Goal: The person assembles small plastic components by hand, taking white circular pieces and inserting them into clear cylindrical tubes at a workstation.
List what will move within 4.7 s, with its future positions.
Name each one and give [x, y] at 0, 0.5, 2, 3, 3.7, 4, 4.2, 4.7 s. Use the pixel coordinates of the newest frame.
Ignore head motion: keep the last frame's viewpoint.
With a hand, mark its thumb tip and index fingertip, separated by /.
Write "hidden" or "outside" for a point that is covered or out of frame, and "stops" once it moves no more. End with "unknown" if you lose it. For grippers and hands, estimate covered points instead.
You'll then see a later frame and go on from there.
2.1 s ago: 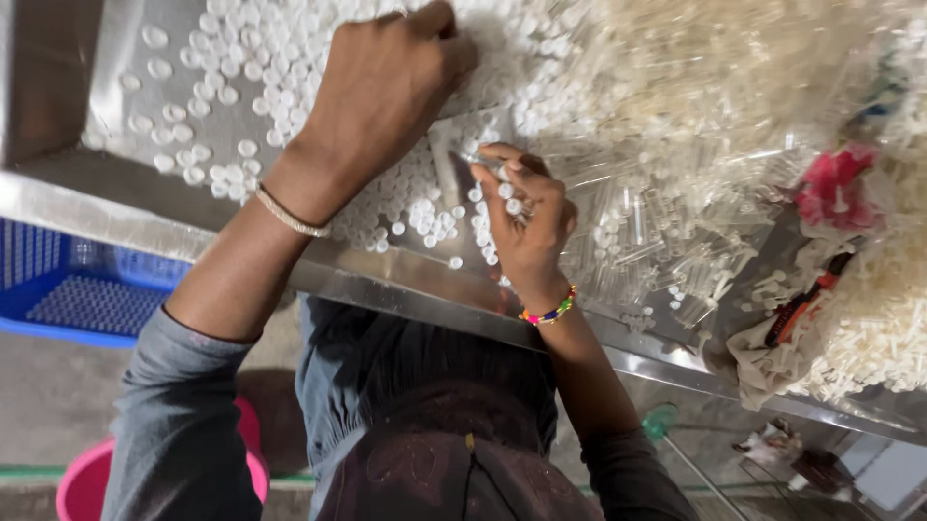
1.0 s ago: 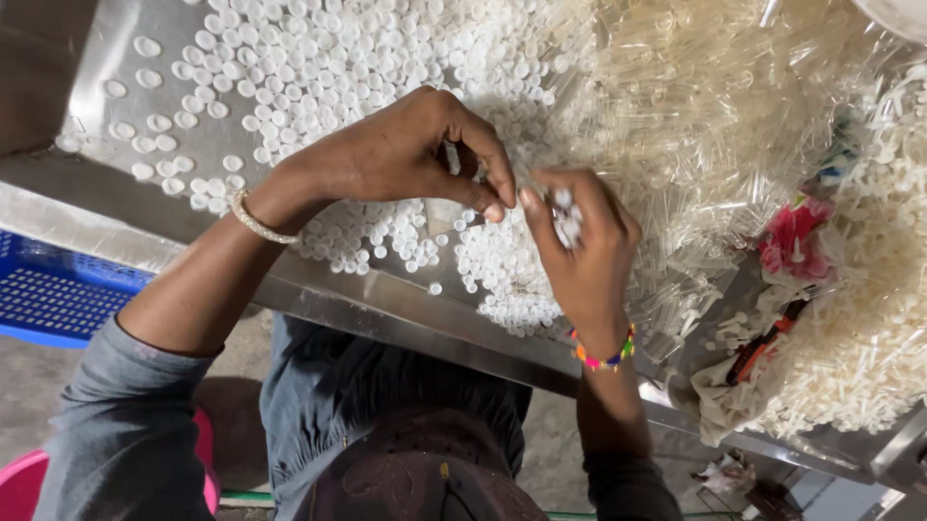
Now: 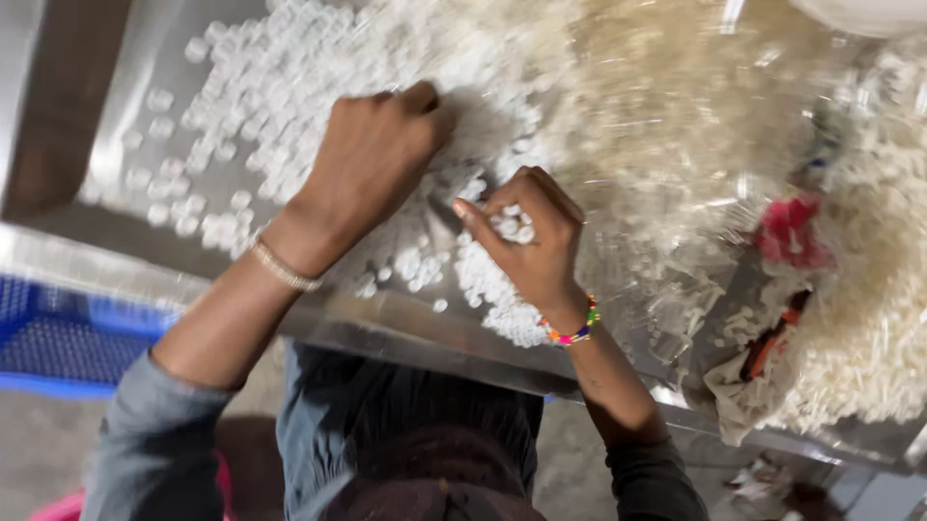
bunch of clear tubes with white caps: [513, 224] hidden [502, 235] hidden hidden [568, 252] [563, 257] [575, 246]
left hand: [428, 133]/[432, 128] [458, 214]/[477, 199] [457, 185]/[476, 153] [456, 231]/[475, 210] [484, 231]/[489, 212] [503, 235]/[499, 214] [501, 237]/[495, 213] [499, 239]/[483, 216]
right hand: [459, 200]/[488, 203] [426, 81]/[402, 48] [469, 238]/[482, 226] [550, 224]/[540, 179] [544, 213]/[556, 174] [526, 228]/[555, 196] [521, 233]/[548, 210] [536, 221]/[575, 189]

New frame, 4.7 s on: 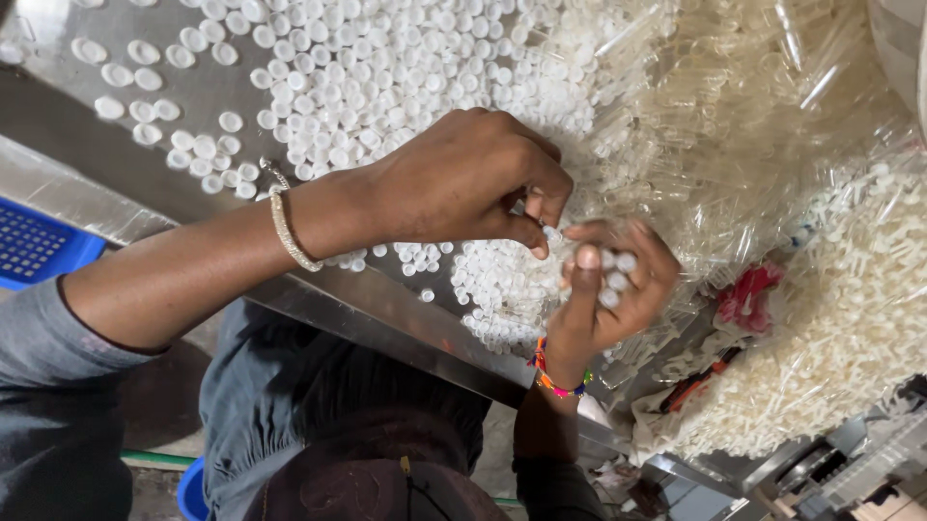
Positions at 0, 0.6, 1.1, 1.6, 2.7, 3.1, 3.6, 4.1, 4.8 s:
bunch of clear tubes with white caps: [613, 276] [543, 250] [608, 196] [631, 248] [657, 241] [585, 182] [588, 305] [566, 278] [658, 207]
left hand: [538, 252]/[528, 221] [499, 112]/[515, 102] [536, 178]/[535, 169] [541, 234]/[557, 223] [521, 131]/[517, 119] [537, 184]/[542, 176] [536, 239]/[531, 212] [519, 160]/[526, 141] [514, 135]/[527, 129]
right hand: [577, 238]/[629, 214] [503, 218]/[549, 223] [612, 174]/[622, 160] [594, 209]/[634, 200] [630, 199]/[652, 214] [563, 158]/[595, 121] [564, 250]/[607, 256] [524, 228]/[562, 228] [635, 172]/[650, 174]

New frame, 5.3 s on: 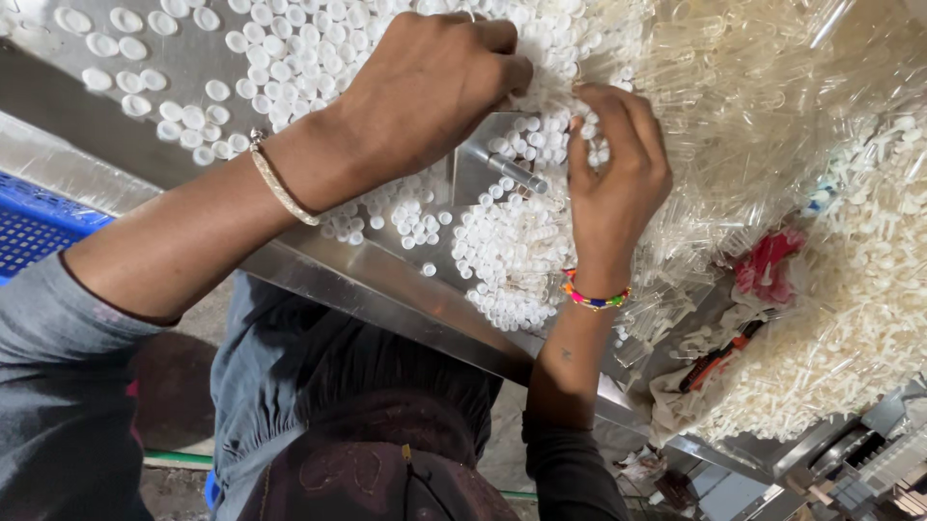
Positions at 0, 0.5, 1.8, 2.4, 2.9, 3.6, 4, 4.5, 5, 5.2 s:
bunch of clear tubes with white caps: [594, 142] [609, 222] [609, 264] [555, 230] hidden hidden hidden hidden hidden hidden
left hand: [499, 85]/[503, 78] [530, 169]/[548, 167] [533, 197]/[533, 177] [517, 102]/[525, 81] [529, 109]/[536, 89] [537, 139]/[589, 91] [542, 148]/[560, 114] [522, 113]/[547, 83] [512, 95]/[522, 79] [516, 112]/[546, 88]
right hand: [583, 119]/[585, 93] [576, 180]/[635, 169] [589, 211]/[632, 216] [524, 179]/[563, 179] unknown

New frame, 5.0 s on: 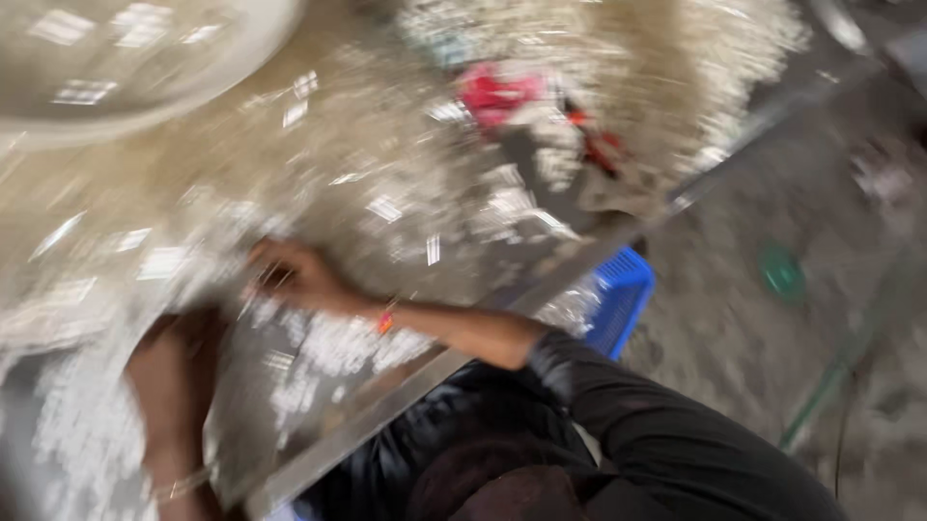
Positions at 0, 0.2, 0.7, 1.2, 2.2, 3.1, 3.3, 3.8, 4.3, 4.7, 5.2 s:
bunch of clear tubes with white caps: hidden [276, 287] [270, 303] [274, 306] hidden [278, 294] [274, 295] [294, 268] [270, 313] [279, 298] [304, 287]
left hand: [222, 319]/[217, 310] [231, 320]/[223, 299] [226, 325]/[225, 316] [220, 329]/[218, 323] [231, 319]/[209, 307] [221, 325]/[216, 307] [234, 323]/[225, 314] [245, 322]/[240, 306] [252, 324]/[226, 293] [219, 318]/[210, 312] [237, 322]/[237, 311]
right hand: [254, 289]/[250, 265] [253, 309]/[252, 286] [254, 326]/[251, 308] [256, 331]/[246, 310] [262, 299]/[249, 285] [261, 313]/[245, 287] [261, 311]/[245, 284] [272, 282]/[268, 251] [263, 333]/[240, 301] [259, 319]/[248, 301] [290, 300]/[278, 290]

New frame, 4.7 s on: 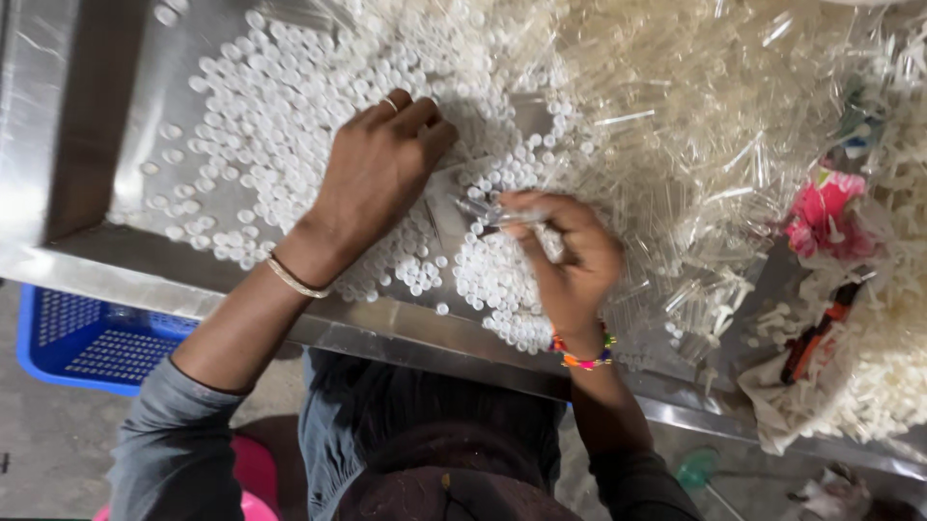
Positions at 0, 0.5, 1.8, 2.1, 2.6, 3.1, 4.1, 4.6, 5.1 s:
bunch of clear tubes with white caps: [545, 234] [550, 224] [522, 230] [534, 233] [519, 243] [505, 251] [477, 229] [477, 224] [490, 228]
left hand: [447, 146]/[447, 131] [483, 200]/[493, 189] [449, 167]/[467, 141] [444, 137]/[457, 130] [482, 173]/[501, 157] [356, 222]/[403, 197] [407, 148]/[439, 127] [403, 140]/[414, 127] [433, 185]/[439, 173]
right hand: [502, 223]/[519, 202] [522, 215]/[527, 198] [477, 206]/[493, 196] [491, 214]/[519, 203] [551, 181]/[572, 142] [485, 240]/[508, 220] [460, 229]/[475, 199] [467, 238]/[471, 219] [527, 214]/[504, 160]

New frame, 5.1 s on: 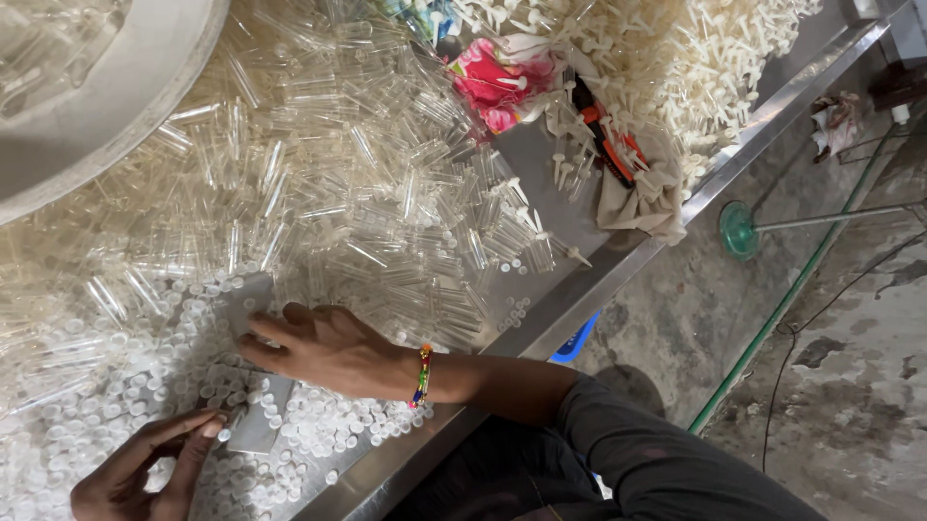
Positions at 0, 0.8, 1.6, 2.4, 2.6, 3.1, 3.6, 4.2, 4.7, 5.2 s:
bunch of clear tubes with white caps: [244, 433] [253, 427] [272, 305] [248, 367] [242, 382] [242, 426] [226, 420] [229, 423] [251, 420] hidden
left hand: [206, 427]/[202, 413] [204, 424]/[183, 398] [163, 417]/[156, 409] [216, 403]/[224, 387] [201, 414]/[206, 395] [194, 437]/[196, 414] [169, 441]/[145, 399] outside [126, 446]/[116, 432] [159, 423]/[152, 398]
right hand: [315, 335]/[240, 341] [236, 429]/[214, 435] [259, 304]/[244, 291] [240, 389]/[220, 368] [244, 414]/[223, 399] [225, 448]/[201, 430] [220, 447]/[182, 437] [219, 440]/[189, 433] [219, 441]/[219, 432] [275, 351]/[204, 343]

